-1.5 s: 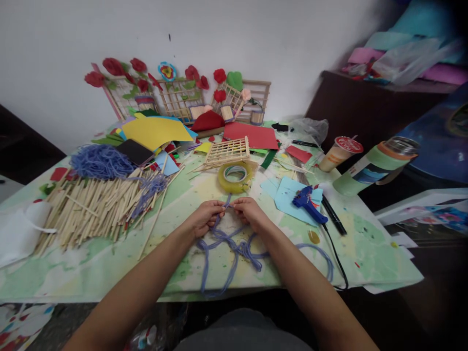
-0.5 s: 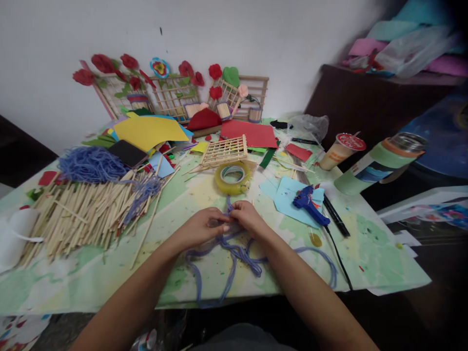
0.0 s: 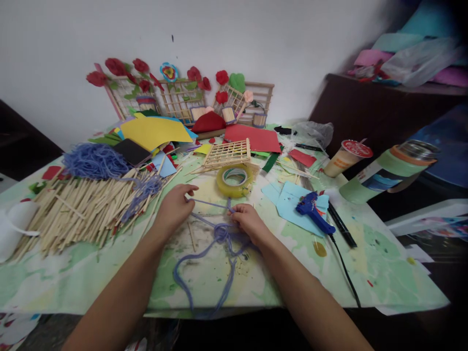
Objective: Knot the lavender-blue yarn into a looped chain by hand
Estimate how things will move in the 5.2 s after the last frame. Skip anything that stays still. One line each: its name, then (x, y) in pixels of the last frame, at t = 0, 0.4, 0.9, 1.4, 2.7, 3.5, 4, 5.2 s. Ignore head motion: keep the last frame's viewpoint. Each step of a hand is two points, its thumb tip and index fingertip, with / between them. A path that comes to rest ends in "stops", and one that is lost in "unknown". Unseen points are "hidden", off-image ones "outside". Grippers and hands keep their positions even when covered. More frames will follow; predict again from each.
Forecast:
long lavender-blue yarn strands: (222, 232) (224, 232) (224, 234) (226, 236) (232, 235) (216, 229) (238, 240) (224, 232)
left hand: (193, 201)/(200, 190) (112, 183)/(99, 166) (231, 204)/(227, 205) (230, 215)/(227, 213) (228, 211)/(225, 213) (219, 204)/(214, 208) (223, 209)/(221, 207) (222, 218)/(223, 215)
right hand: (231, 217)/(229, 217) (231, 216)/(233, 217) (227, 217)/(231, 221) (228, 217)/(231, 222) (232, 215)/(238, 225) (211, 259)/(212, 260) (314, 210)/(303, 234) (228, 218)/(228, 221)

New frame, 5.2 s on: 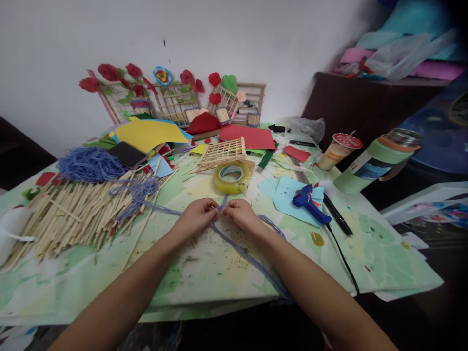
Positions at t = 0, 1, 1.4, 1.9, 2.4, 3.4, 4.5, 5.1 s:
long lavender-blue yarn strands: (222, 226) (233, 234) (224, 226) (216, 222) (204, 218) (220, 223) (216, 231) (222, 238)
left hand: (220, 212)/(220, 210) (234, 229)/(237, 226) (224, 204)/(221, 202) (189, 198)/(195, 185) (165, 185)/(168, 172) (222, 213)/(222, 208) (225, 217)/(224, 199) (225, 230)/(226, 221)
right hand: (225, 213)/(226, 216) (227, 212)/(231, 213) (228, 215)/(227, 216) (230, 214)/(224, 212) (229, 215)/(224, 214) (224, 211)/(226, 219) (220, 216)/(222, 204) (248, 232)/(245, 233)

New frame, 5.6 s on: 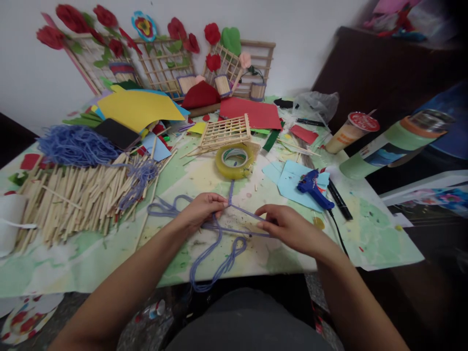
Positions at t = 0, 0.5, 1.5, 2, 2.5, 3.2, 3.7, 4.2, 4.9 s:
long lavender-blue yarn strands: (225, 226) (227, 214) (231, 221) (228, 227) (228, 230) (223, 234) (221, 225) (226, 226) (226, 225)
left hand: (229, 205)/(228, 205) (229, 205)/(228, 203) (227, 221)/(223, 224) (236, 198)/(231, 204) (221, 217)/(222, 215) (190, 223)/(195, 223) (160, 179)/(161, 171) (123, 292)/(166, 261) (236, 197)/(232, 203)
right hand: (259, 223)/(255, 220) (304, 192)/(310, 193) (229, 202)/(229, 212) (236, 198)/(231, 203) (237, 197)/(233, 201) (237, 197)/(235, 202) (236, 197)/(233, 203) (236, 197)/(233, 204) (235, 199)/(238, 206)

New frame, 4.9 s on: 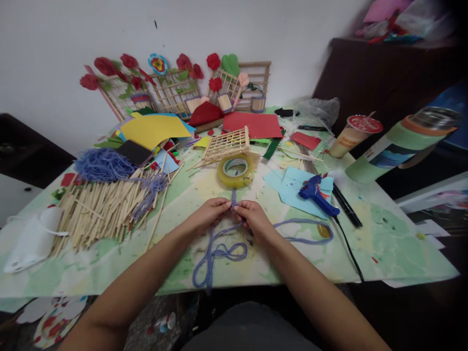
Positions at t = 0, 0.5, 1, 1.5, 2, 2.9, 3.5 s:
long lavender-blue yarn strands: (225, 232) (224, 234) (224, 233) (225, 231) (233, 211) (227, 214) (231, 207)
left hand: (235, 204)/(232, 211) (232, 209)/(231, 211) (233, 206)/(230, 209) (228, 201)/(223, 204) (222, 197)/(216, 199) (225, 201)/(221, 203) (228, 191)/(228, 195)
right hand: (234, 207)/(237, 213) (231, 212)/(232, 217) (226, 218)/(229, 228) (229, 215)/(234, 221) (361, 170)/(344, 173) (237, 171)/(235, 170) (234, 185)/(236, 180)

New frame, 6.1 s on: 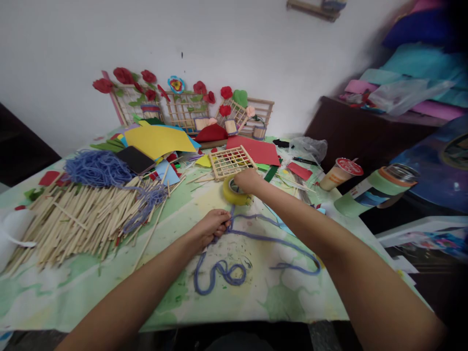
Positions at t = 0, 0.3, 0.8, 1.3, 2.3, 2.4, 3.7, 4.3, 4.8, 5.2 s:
right hand: (243, 180)/(241, 183) (247, 173)/(245, 174) (243, 214)/(241, 215) (286, 203)/(286, 207) (238, 210)/(236, 214) (232, 213)/(235, 222) (238, 213)/(243, 219) (238, 214)/(243, 220) (235, 218)/(236, 223) (235, 219)/(238, 223)

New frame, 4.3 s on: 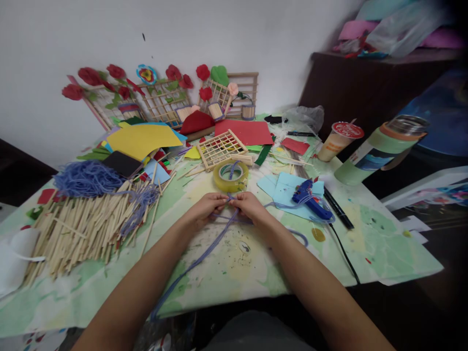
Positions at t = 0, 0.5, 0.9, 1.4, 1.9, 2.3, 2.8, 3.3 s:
long lavender-blue yarn strands: (231, 217) (228, 224) (229, 226) (227, 227) (226, 227) (227, 219) (235, 209) (231, 213)
right hand: (230, 202)/(236, 206) (228, 206)/(230, 211) (229, 207)/(232, 211) (229, 203)/(235, 209) (225, 211)/(232, 220) (231, 195)/(241, 210) (300, 162)/(301, 166) (246, 211)/(241, 214)

